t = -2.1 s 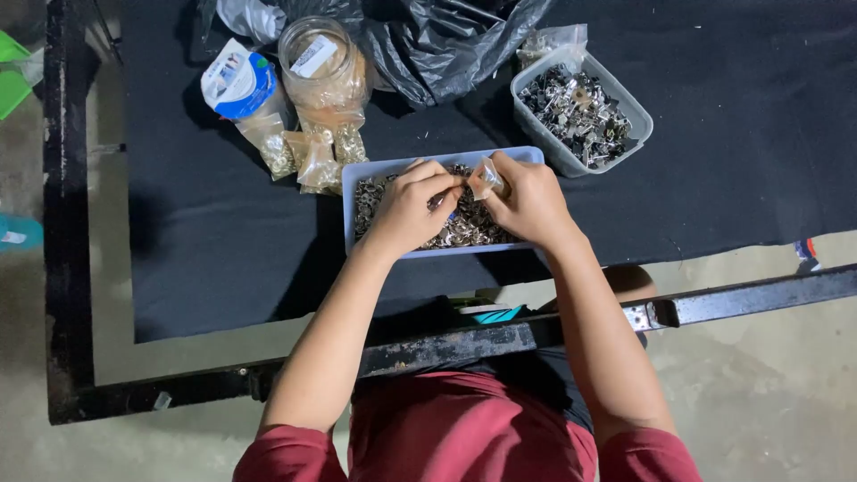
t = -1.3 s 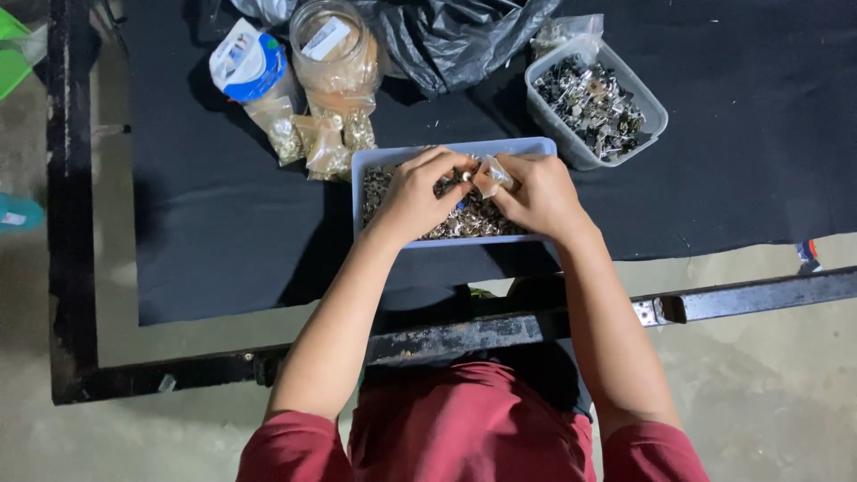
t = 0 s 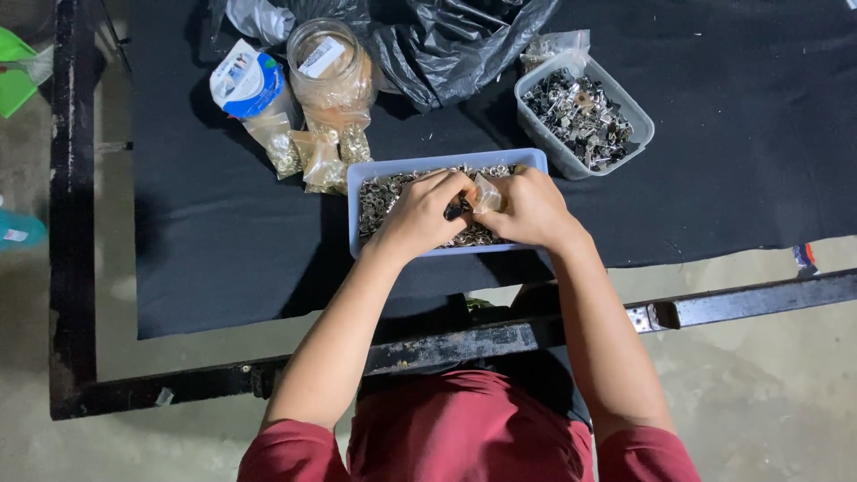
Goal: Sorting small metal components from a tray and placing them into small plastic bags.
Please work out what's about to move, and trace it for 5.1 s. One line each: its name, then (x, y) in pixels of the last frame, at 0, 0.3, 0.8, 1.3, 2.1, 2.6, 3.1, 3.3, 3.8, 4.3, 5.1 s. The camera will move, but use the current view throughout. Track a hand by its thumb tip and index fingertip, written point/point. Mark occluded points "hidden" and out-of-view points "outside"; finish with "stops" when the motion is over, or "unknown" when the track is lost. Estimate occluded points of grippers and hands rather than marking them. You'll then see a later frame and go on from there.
small clear plastic bag: (485, 195) (496, 187) (478, 180) (478, 186) (537, 154) (525, 159) (497, 167) (477, 180) stops
left hand: (469, 211)/(472, 196) (476, 202)/(474, 196) (451, 167)/(453, 166) (466, 185)/(475, 183) (516, 225)/(510, 200) (493, 219)/(485, 212) (451, 190)/(454, 187) (454, 191)/(455, 183) (452, 193)/(458, 192) (402, 181)/(406, 172) (441, 201)/(449, 188)
right hand: (477, 211)/(504, 215) (481, 201)/(509, 210) (470, 209)/(482, 164) (466, 211)/(481, 187) (525, 154)/(526, 192) (509, 166)/(517, 190) (478, 181)/(481, 168) (470, 199)/(483, 189) (471, 208)/(485, 191) (474, 202)/(489, 189) (477, 201)/(492, 189)

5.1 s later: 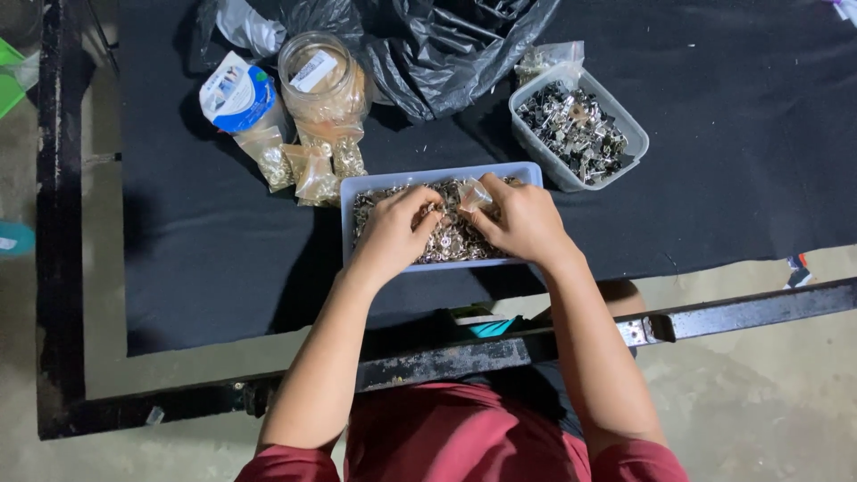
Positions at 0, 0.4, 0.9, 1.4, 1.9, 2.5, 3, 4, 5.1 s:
small clear plastic bag: (474, 195) (475, 196) (474, 194) (474, 194) (474, 195) (475, 195) (475, 197) (462, 234) (470, 215)
left hand: (435, 215)/(442, 202) (429, 200)/(439, 194) (424, 205)/(445, 209) (436, 197)/(441, 196) (389, 203)/(374, 169) (404, 217)/(411, 200) (438, 203)/(445, 190) (443, 221)/(464, 170) (453, 211)/(457, 171)
right hand: (471, 215)/(485, 202) (470, 213)/(482, 200) (469, 214)/(484, 200) (469, 214)/(484, 201) (469, 216)/(484, 201) (470, 215)/(486, 200) (469, 217)/(484, 202) (472, 230)/(471, 225) (459, 229)/(471, 197)

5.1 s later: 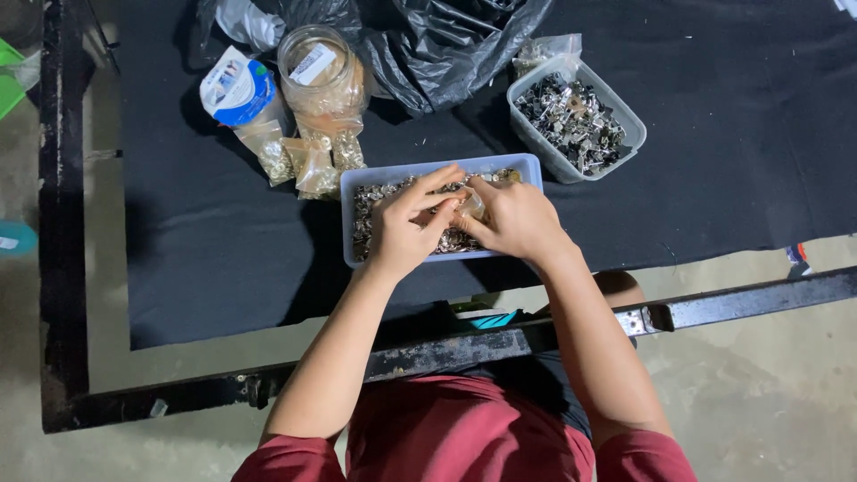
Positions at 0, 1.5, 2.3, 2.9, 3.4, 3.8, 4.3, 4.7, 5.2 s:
small clear plastic bag: (469, 208) (381, 180) (362, 173) (356, 173) (357, 171) (374, 180) (406, 207) (401, 212) (381, 181)
left hand: (451, 202)/(455, 162) (393, 183)/(396, 146) (369, 166)/(383, 149) (368, 168)/(381, 157) (372, 172)/(376, 159) (395, 184)/(393, 168) (413, 218)/(410, 195) (420, 221)/(414, 203) (388, 185)/(392, 177)
right hand: (458, 221)/(470, 189) (503, 194)/(487, 168) (434, 221)/(423, 191) (426, 250)/(413, 242) (450, 207)/(438, 200) (413, 211)/(404, 206) (419, 195)/(419, 188) (409, 202)/(404, 202) (419, 189)/(419, 186)

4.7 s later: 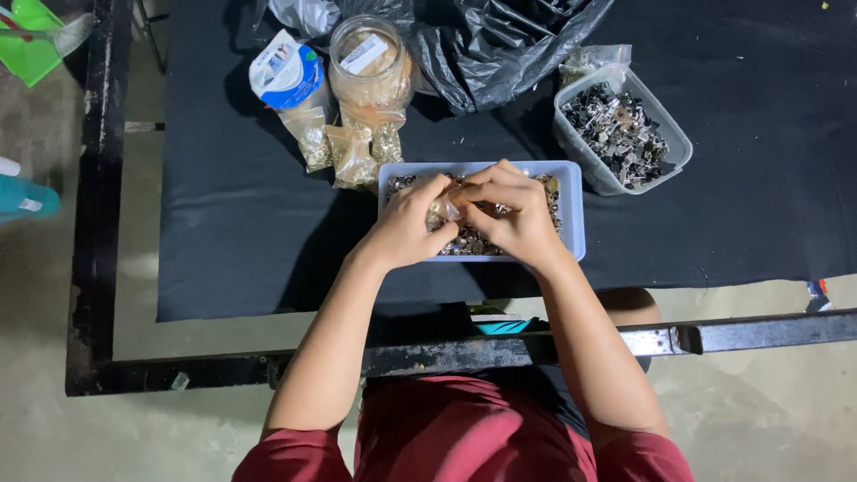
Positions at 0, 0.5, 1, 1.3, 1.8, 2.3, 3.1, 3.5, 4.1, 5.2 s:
small clear plastic bag: (443, 209) (425, 177) (404, 161) (399, 159) (402, 159) (390, 158) hidden hidden hidden (448, 194)
left hand: (460, 219)/(455, 201) (433, 181)/(437, 174) (418, 169)/(418, 156) (412, 164)/(414, 151) (416, 164)/(418, 153) (400, 157)/(403, 143) (517, 224)/(499, 216) (523, 239)/(508, 224) (467, 191)/(471, 181) (473, 206)/(469, 177)
right hand: (455, 200)/(451, 200) (465, 187)/(464, 185) (452, 225)/(445, 217) (484, 211)/(475, 201) (487, 200)/(490, 189) (496, 195)/(481, 192) (441, 274)/(461, 257) (462, 287)/(472, 267) (541, 258)/(544, 225) (557, 195)/(534, 163)

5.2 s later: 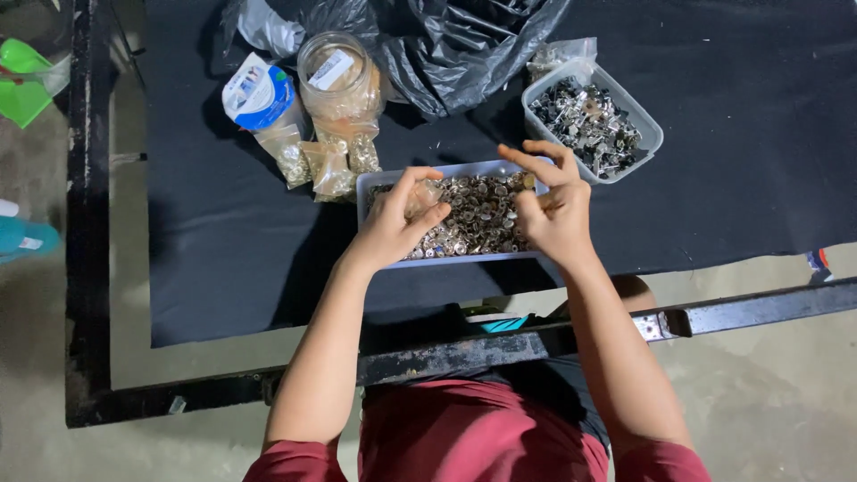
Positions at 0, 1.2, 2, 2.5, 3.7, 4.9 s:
small clear plastic bag: (422, 198) (426, 203) (427, 197) (408, 178) (393, 172) (404, 176)
left hand: (447, 208)/(441, 180) (455, 213)/(443, 181) (444, 201)/(440, 192) (412, 179)/(411, 174) (395, 169)/(404, 166) (407, 172)/(416, 167)
right hand: (528, 191)/(501, 161) (541, 190)/(515, 195) (537, 221)/(512, 215) (468, 214)/(465, 198) (468, 249)/(479, 212) (462, 223)/(455, 217)

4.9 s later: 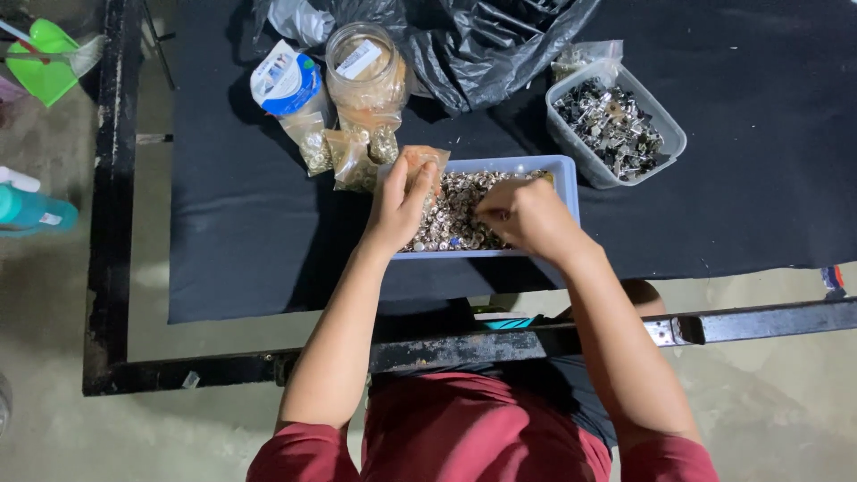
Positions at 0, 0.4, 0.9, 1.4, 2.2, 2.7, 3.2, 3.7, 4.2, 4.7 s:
small clear plastic bag: (424, 167) (430, 169) (428, 164) (432, 165) (477, 205) (476, 209) (499, 219) (574, 193) (581, 193) (570, 194)
left hand: (428, 164)/(437, 160) (444, 171)/(436, 173) (435, 164)/(435, 164) (440, 166)/(439, 166) (495, 222)/(486, 201) (492, 231)/(475, 212) (514, 232)/(511, 207) (516, 216)/(517, 190) (566, 238)/(561, 226) (541, 242)/(541, 224)
right hand: (480, 217)/(473, 211) (455, 238)/(447, 228) (455, 194)/(447, 183) (454, 193)/(454, 185) (510, 209)/(510, 195) (496, 211)/(501, 206) (497, 243)/(502, 184) (550, 198)/(553, 188) (564, 191)/(571, 180) (542, 192)/(552, 180)

